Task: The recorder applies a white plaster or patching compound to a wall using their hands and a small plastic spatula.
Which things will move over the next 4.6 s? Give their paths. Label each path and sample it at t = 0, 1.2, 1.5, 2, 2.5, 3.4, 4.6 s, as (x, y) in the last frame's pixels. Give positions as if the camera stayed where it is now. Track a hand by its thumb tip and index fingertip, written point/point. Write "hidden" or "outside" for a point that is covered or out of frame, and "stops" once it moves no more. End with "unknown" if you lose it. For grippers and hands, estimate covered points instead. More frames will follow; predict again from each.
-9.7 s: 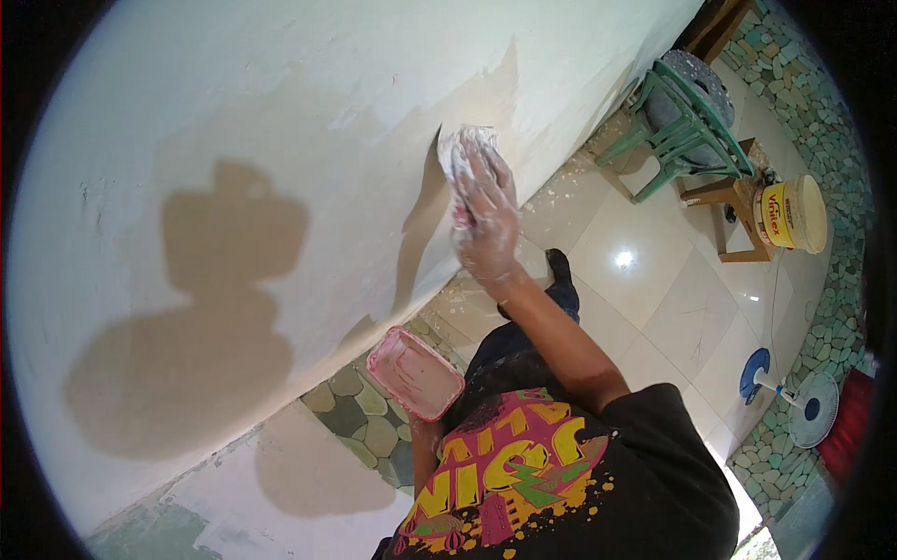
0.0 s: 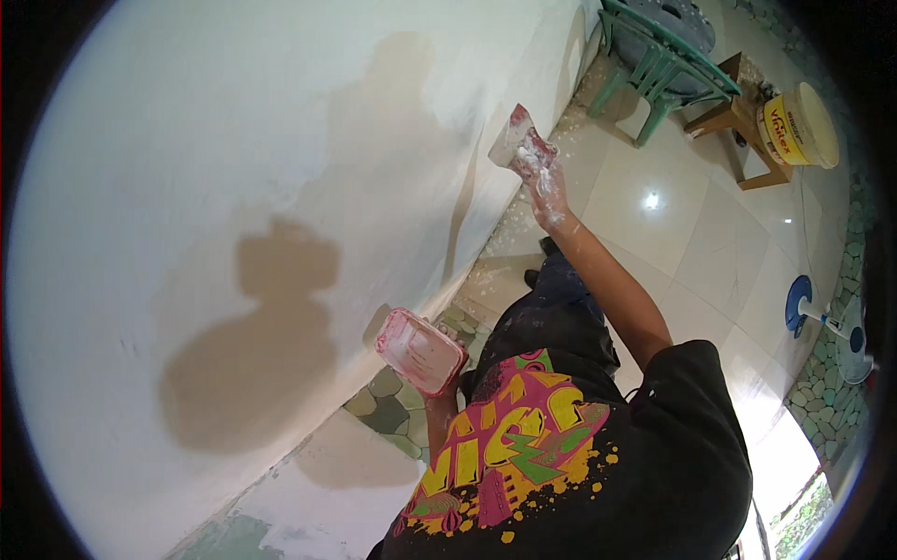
red rectangular plastic tub of plaster: hidden (400, 348) (403, 344) (423, 352) stops
plaster-covered red plastic spatula: (517, 141) (451, 147) (423, 215) (465, 107) (431, 164) (443, 157) (444, 146)
right hand: (519, 154)/(520, 140) (448, 176)/(456, 145) (440, 235)/(434, 210) (476, 135)/(474, 114) (459, 191)/(443, 172) (459, 178)/(450, 157) (456, 169)/(450, 149)

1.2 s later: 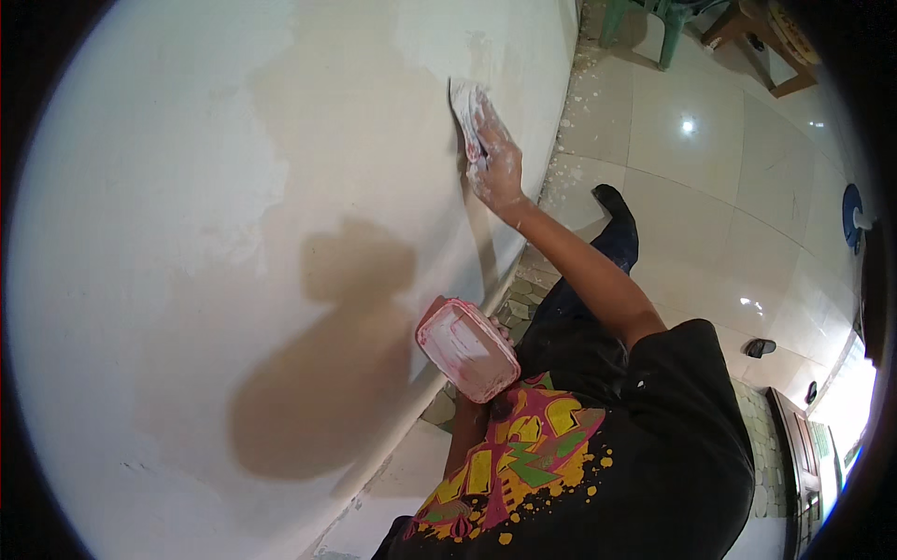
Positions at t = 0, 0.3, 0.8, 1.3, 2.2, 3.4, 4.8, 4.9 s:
red rectangular plastic tub of plaster: (468, 350) (471, 345) (494, 348) (495, 347) (500, 349) (499, 349) (501, 341) (502, 342)
plaster-covered red plastic spatula: (467, 111) (459, 196) (468, 61) (450, 136) (462, 125) (460, 112) (457, 126) (448, 120)
left hand: (448, 347)/(477, 313) (450, 340)/(478, 305) (471, 341)/(501, 311) (468, 346)/(505, 312) (478, 346)/(506, 311) (474, 348)/(507, 308) (484, 334)/(514, 304) (487, 333)/(518, 305)
right hand: (474, 145)/(472, 107) (484, 214)/(470, 188) (492, 89)/(482, 68) (491, 158)/(466, 142) (488, 144)/(470, 123) (482, 135)/(468, 114) (477, 163)/(462, 139) (474, 153)/(457, 135)

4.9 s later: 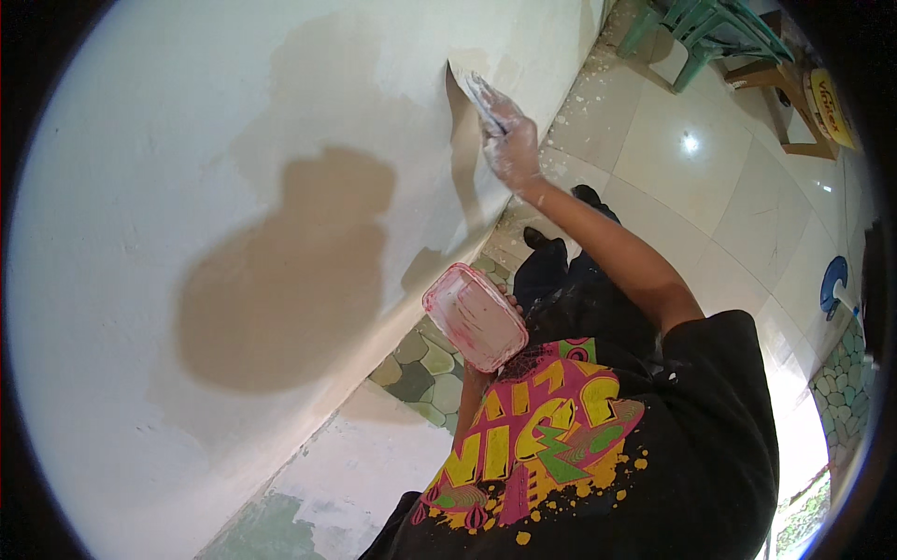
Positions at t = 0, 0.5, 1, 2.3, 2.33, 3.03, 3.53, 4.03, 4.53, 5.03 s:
red rectangular plastic tub of plaster: (475, 318) (473, 319) (474, 319) (479, 311) (478, 311) (479, 306) (476, 291) (473, 276) (469, 259) (469, 247)
plaster-covered red plastic spatula: (474, 92) (485, 89) (460, 136) (481, 135) (471, 112) (435, 78) (397, 84) (379, 178) (417, 149) (492, 239)
right hand: (490, 131)/(479, 109) (500, 117)/(488, 93) (476, 160)/(466, 133) (493, 174)/(475, 147) (496, 157)/(481, 125) (463, 135)/(444, 88) (429, 151)/(409, 99) (426, 215)/(390, 173) (449, 192)/(420, 154) (516, 245)/(498, 206)

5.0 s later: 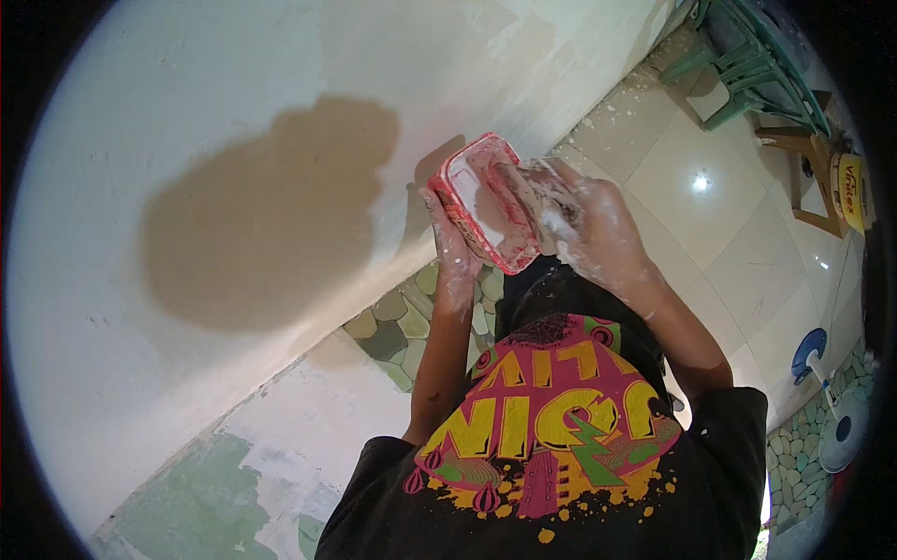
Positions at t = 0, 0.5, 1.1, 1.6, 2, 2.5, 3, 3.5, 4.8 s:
red rectangular plastic tub of plaster: (489, 204) (484, 207) (493, 210) (475, 215) (471, 204) (474, 198) (498, 201) (479, 224) (495, 244)
plaster-covered red plastic spatula: (526, 193) (492, 181) (501, 191) (481, 218) (469, 198) (475, 209) (518, 194) (562, 175) (486, 69)
left hand: (419, 191)/(461, 163) (416, 195)/(462, 163) (417, 188)/(465, 157) (408, 201)/(456, 174) (412, 204)/(453, 181) (407, 203)/(453, 180) (426, 183)/(469, 156) (415, 231)/(447, 191) (436, 232)/(467, 209)
right hand: (549, 205)/(538, 164) (504, 195)/(483, 161) (514, 207)/(495, 178) (507, 231)/(490, 197) (499, 219)/(480, 190) (503, 227)/(468, 193) (521, 223)/(503, 207) (578, 184)/(561, 154) (500, 101)/(481, 70)

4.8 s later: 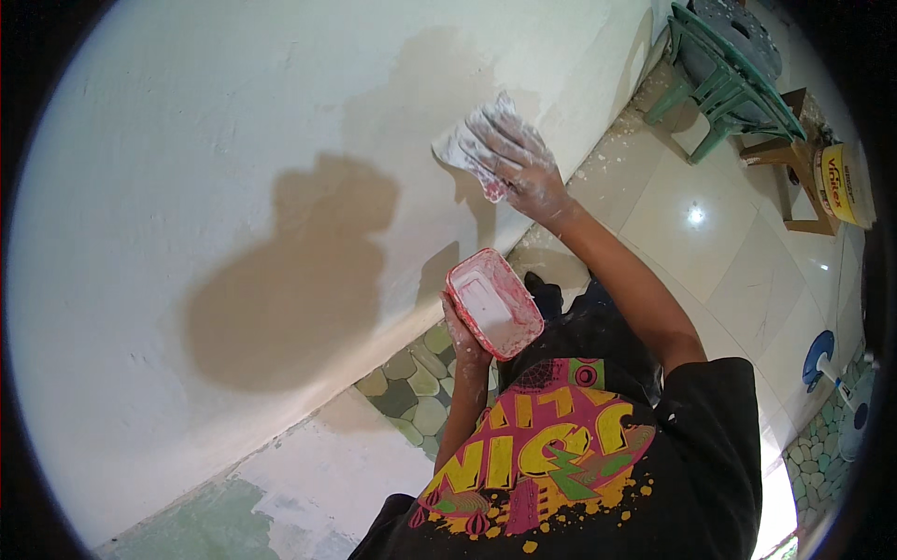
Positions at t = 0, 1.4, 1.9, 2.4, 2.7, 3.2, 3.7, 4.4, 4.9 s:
red rectangular plastic tub of plaster: (495, 304) (510, 313) (513, 314) (514, 308) (515, 303) (513, 312) (510, 315) (511, 313) (508, 320)
plaster-covered red plastic spatula: (474, 144) (507, 178) (478, 153) (459, 129) (458, 112) (512, 132) (508, 112) (521, 180) (485, 153)
left hand: (440, 295)/(468, 272) (455, 300)/(484, 281) (458, 297)/(490, 278) (461, 291)/(494, 272) (463, 287)/(493, 267) (463, 295)/(493, 276) (459, 300)/(487, 283) (462, 297)/(491, 281) (456, 308)/(483, 291)
right hand: (489, 173)/(470, 147) (511, 211)/(499, 176) (490, 177)/(476, 147) (485, 152)/(475, 124) (474, 149)/(468, 118) (528, 156)/(514, 125) (512, 155)/(511, 117) (525, 202)/(510, 178) (509, 183)/(498, 144)

